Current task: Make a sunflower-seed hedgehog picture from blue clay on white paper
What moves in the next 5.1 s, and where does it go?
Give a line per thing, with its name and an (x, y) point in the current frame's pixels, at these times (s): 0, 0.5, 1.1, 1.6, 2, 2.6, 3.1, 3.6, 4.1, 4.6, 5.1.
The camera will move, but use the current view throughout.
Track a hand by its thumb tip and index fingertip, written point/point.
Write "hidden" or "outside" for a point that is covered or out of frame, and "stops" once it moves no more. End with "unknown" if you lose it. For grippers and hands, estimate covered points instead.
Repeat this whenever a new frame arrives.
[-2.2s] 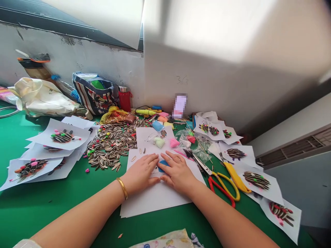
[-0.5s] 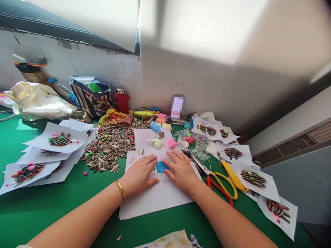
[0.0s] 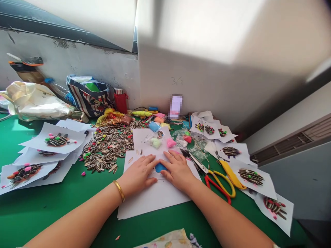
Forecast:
right hand: (162, 172)/(160, 161) (166, 168)/(164, 161) (168, 172)/(164, 163) (170, 172)/(166, 162) (172, 175)/(166, 167) (172, 176)/(166, 170) (171, 177)/(165, 173) (172, 173)/(167, 167) (166, 177)/(161, 164) (165, 178)/(161, 161) (171, 166)/(167, 158)

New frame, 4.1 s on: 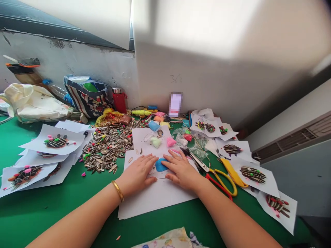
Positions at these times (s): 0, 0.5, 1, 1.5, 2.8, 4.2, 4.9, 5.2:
right hand: (166, 176)/(161, 163) (165, 177)/(161, 160) (170, 165)/(167, 157) (195, 126)/(192, 127) (188, 127)/(181, 124) (167, 173)/(161, 165) (163, 175)/(159, 162) (160, 176)/(158, 161)

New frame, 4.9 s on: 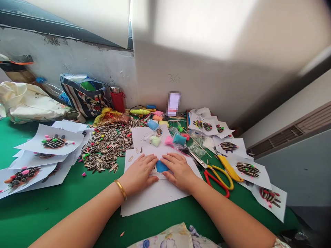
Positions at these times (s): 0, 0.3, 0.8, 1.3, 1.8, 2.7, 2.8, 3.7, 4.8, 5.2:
left hand: (158, 177)/(161, 161) (157, 178)/(160, 161) (158, 178)/(162, 162) (157, 178)/(162, 162) (157, 177)/(162, 162) (157, 177)/(163, 162) (158, 177)/(162, 161) (158, 178)/(162, 162) (158, 178)/(159, 154) unknown
right hand: (163, 173)/(160, 160) (161, 174)/(158, 160) (166, 170)/(163, 159) (169, 169)/(166, 160) (172, 165)/(167, 160) (175, 168)/(169, 167) (175, 168)/(169, 168) (173, 174)/(165, 171) (161, 174)/(157, 167) (160, 173)/(156, 166)

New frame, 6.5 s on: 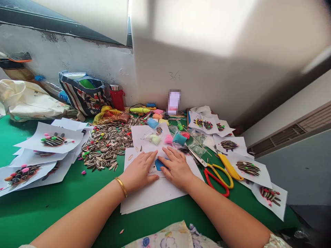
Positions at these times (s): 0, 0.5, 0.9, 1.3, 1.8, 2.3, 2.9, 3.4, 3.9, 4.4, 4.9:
right hand: (161, 168)/(158, 159) (165, 165)/(161, 159) (167, 164)/(163, 158) (167, 166)/(163, 158) (171, 164)/(166, 159) (174, 164)/(168, 161) (175, 166)/(169, 165) (171, 171)/(164, 168) (169, 172)/(163, 165) (167, 175)/(160, 168) (164, 176)/(159, 169)

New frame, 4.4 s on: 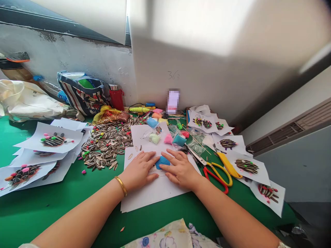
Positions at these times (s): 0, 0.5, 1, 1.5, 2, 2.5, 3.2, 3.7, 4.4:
right hand: (166, 173)/(160, 167) (164, 174)/(158, 168) (160, 174)/(156, 164) (158, 172)/(155, 163) (158, 171)/(154, 160) (158, 169)/(157, 157) (164, 169)/(161, 159) (163, 172)/(161, 162) (164, 167)/(163, 156)

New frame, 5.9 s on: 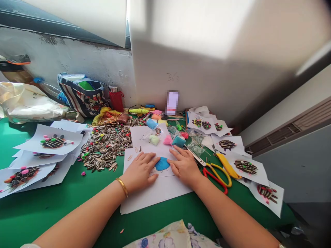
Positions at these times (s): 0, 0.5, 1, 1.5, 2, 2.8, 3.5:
right hand: (172, 164)/(167, 163) (170, 170)/(165, 167) (169, 171)/(163, 167) (166, 169)/(162, 159) (162, 173)/(158, 160) (161, 182)/(156, 169) (158, 173)/(156, 159)

